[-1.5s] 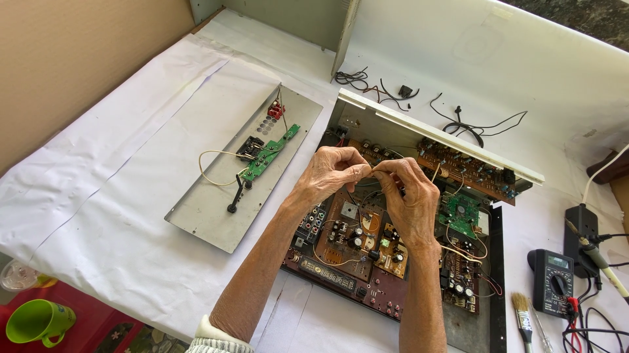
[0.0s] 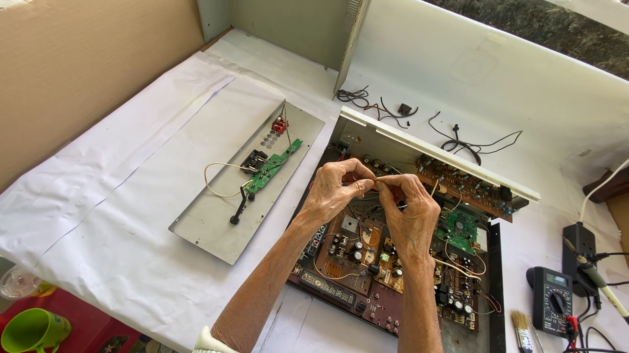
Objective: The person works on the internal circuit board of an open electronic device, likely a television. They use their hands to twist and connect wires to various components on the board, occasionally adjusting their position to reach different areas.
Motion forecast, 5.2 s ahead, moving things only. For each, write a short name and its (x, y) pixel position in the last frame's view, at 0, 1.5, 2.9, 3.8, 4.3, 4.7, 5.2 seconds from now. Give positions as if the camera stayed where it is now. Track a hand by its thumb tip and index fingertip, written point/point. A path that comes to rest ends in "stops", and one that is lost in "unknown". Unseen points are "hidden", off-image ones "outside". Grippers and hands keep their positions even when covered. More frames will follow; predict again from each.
thin red and black wires: (375, 181) (372, 182) (373, 181) (368, 177) (367, 178) (365, 182) (363, 183)
left hand: (376, 184)/(376, 181) (371, 187)/(370, 184) (372, 181)/(371, 181) (364, 178)/(362, 181) (363, 181)/(361, 183) (359, 188)/(362, 189) (360, 183)/(360, 185)
right hand: (379, 182)/(380, 182) (378, 183)/(376, 182) (372, 186)/(376, 184) (373, 179)/(371, 175) (373, 181)/(370, 176) (370, 186)/(367, 182) (367, 187)/(365, 187)

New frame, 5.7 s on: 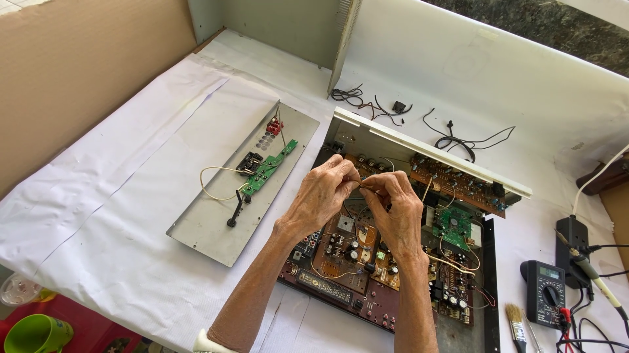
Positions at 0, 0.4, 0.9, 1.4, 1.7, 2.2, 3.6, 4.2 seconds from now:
left hand: (354, 182)/(353, 185) (357, 180)/(363, 176) (357, 183)/(370, 183) (361, 185)/(364, 189) (362, 185)/(363, 189) (362, 190)/(361, 192) (357, 187)/(351, 191) (356, 187)/(356, 188)
right hand: (362, 188)/(363, 183) (368, 185)/(375, 175) (369, 187)/(372, 187) (369, 187)/(370, 189) (372, 185)/(372, 186) (371, 184)/(369, 185) (356, 190)/(359, 188) (357, 188)/(360, 185)

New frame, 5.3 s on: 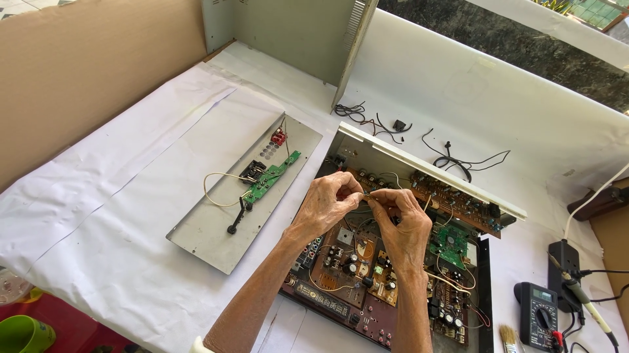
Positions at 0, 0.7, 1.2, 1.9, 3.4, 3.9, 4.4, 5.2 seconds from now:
thin red and black wires: (366, 196) (368, 194) (366, 194) (366, 195) (348, 193) (351, 195) (355, 197) (363, 195)
left hand: (359, 196)/(360, 197) (364, 196)/(365, 196) (360, 196)/(363, 196) (361, 197)/(363, 197) (340, 195)/(334, 194) unknown

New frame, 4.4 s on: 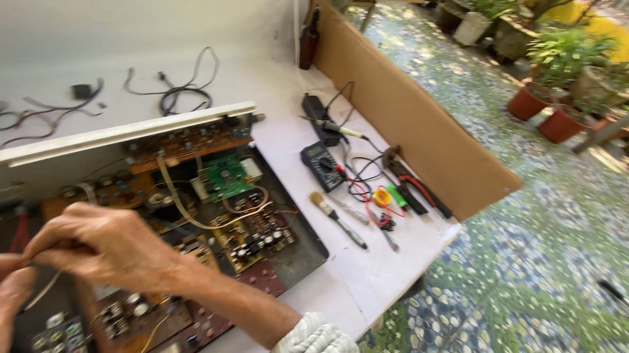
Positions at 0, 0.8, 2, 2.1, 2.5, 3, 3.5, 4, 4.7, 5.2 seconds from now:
thin red and black wires: (26, 263) (11, 264) outside outside (7, 270) (18, 265) (7, 269) (3, 269) (10, 269) outside
left hand: (29, 273)/(39, 267) (3, 278)/outside outside outside (2, 283)/outside (3, 277)/(7, 281) outside outside outside outside
right hand: (41, 259)/(28, 254) (27, 259)/(27, 258) (8, 272)/(9, 267) (12, 267)/(13, 262) (24, 260)/(30, 257) (34, 259)/(36, 258) (18, 270)/(17, 259) (18, 262)/(24, 259) (17, 265)/(23, 258) (14, 263)/(17, 259)

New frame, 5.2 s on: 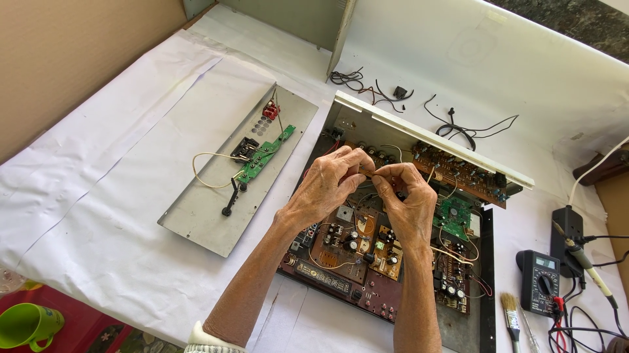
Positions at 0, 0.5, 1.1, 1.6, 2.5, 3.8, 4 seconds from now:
left hand: (364, 175)/(373, 173) (361, 175)/(365, 177) (362, 173)/(366, 173) (360, 173)/(359, 175) (358, 174)/(359, 175) (364, 176)/(364, 177) (365, 182)/(365, 177)

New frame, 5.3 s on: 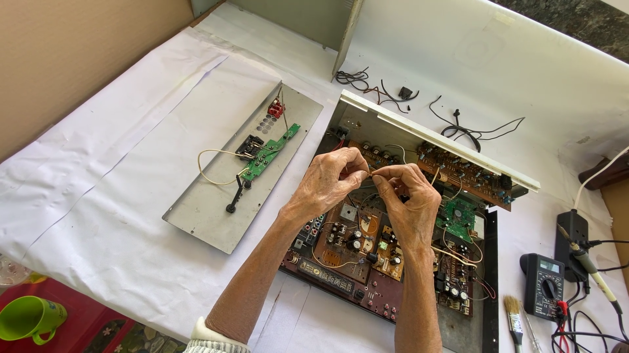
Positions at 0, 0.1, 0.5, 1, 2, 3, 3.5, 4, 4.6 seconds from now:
left hand: (364, 175)/(364, 175) (364, 175)/(365, 175) (368, 183)/(371, 181) (361, 176)/(367, 176) (373, 184)/(374, 177) (373, 167)/(370, 181) (368, 176)/(375, 180) (371, 171)/(384, 175) (367, 173)/(377, 176)

